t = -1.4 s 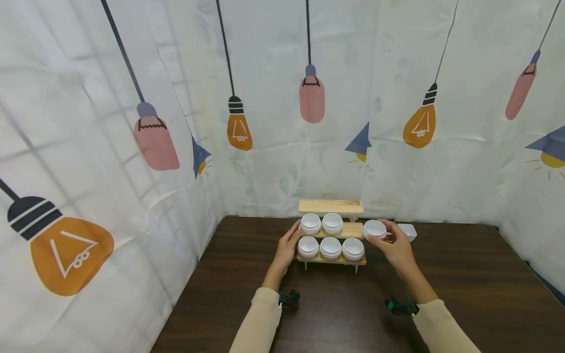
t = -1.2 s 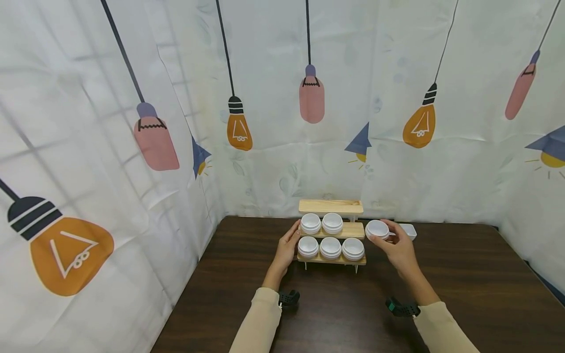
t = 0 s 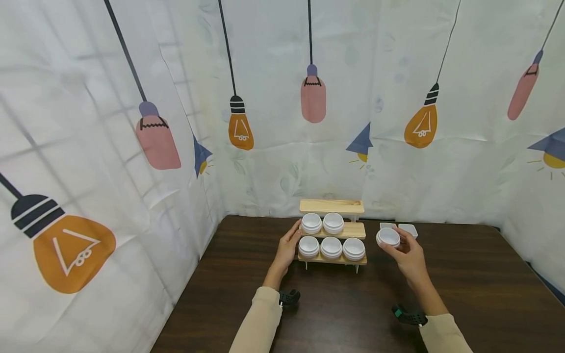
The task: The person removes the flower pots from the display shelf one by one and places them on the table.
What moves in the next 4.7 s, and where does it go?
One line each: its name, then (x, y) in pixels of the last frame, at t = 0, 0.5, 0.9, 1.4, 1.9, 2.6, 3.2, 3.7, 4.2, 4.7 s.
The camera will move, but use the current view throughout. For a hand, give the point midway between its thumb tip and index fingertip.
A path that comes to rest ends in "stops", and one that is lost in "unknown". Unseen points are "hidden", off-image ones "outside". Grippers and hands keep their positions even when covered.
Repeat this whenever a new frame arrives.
round white flower pot: (388, 238) (392, 243) stops
right hand: (382, 236) (385, 242) (386, 245) stops

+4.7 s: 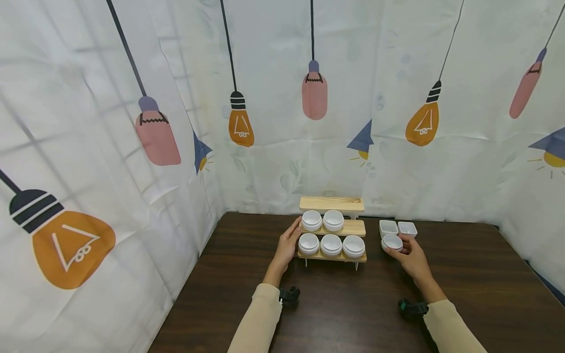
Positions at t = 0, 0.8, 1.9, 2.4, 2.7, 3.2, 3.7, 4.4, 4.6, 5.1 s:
right hand: (386, 244) (396, 245) (351, 221) (333, 218) (328, 218) stops

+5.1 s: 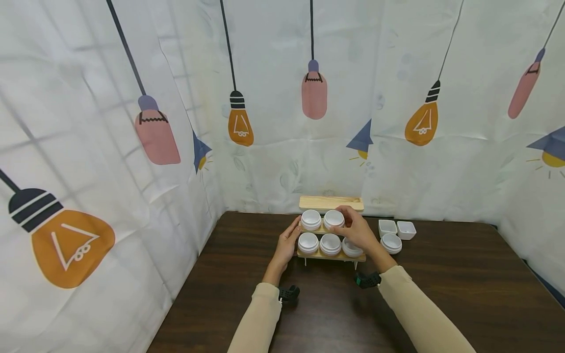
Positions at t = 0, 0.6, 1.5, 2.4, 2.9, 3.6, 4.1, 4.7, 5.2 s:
round white flower pot: (334, 220) (334, 220) (338, 220) (346, 221) (349, 223) (357, 227) (365, 229) (377, 229) (387, 230)
right hand: (325, 220) (325, 221) (330, 220) (338, 220) (340, 224) (349, 228) (357, 229) (370, 228) (381, 229)

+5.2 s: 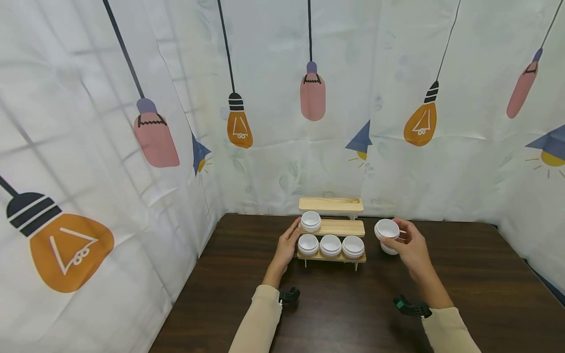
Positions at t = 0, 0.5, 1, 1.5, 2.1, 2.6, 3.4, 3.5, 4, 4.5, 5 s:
round white flower pot: (387, 230) (397, 233) (405, 235) (411, 238) (416, 242) stops
right hand: (381, 229) (391, 233) (399, 235) (406, 238) (411, 243) (412, 247) (413, 249) (412, 248) stops

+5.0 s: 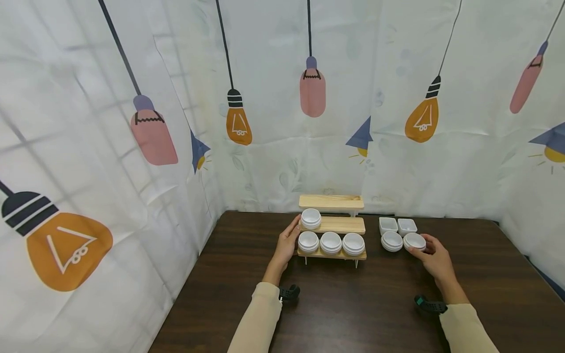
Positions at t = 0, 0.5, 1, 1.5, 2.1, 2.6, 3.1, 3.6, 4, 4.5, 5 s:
right hand: (410, 243) (409, 242) (410, 242) (410, 242) (411, 242) (414, 243) (417, 249) (407, 254) (372, 236) (338, 218) (317, 217)

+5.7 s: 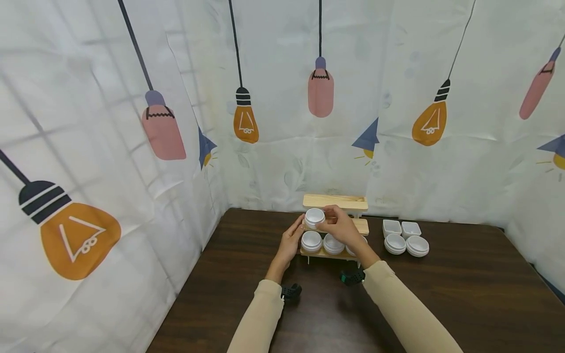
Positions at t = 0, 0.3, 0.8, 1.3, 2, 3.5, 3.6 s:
round white flower pot: (314, 218) (315, 218) (315, 218) (315, 218) (316, 219) (325, 215) (326, 215)

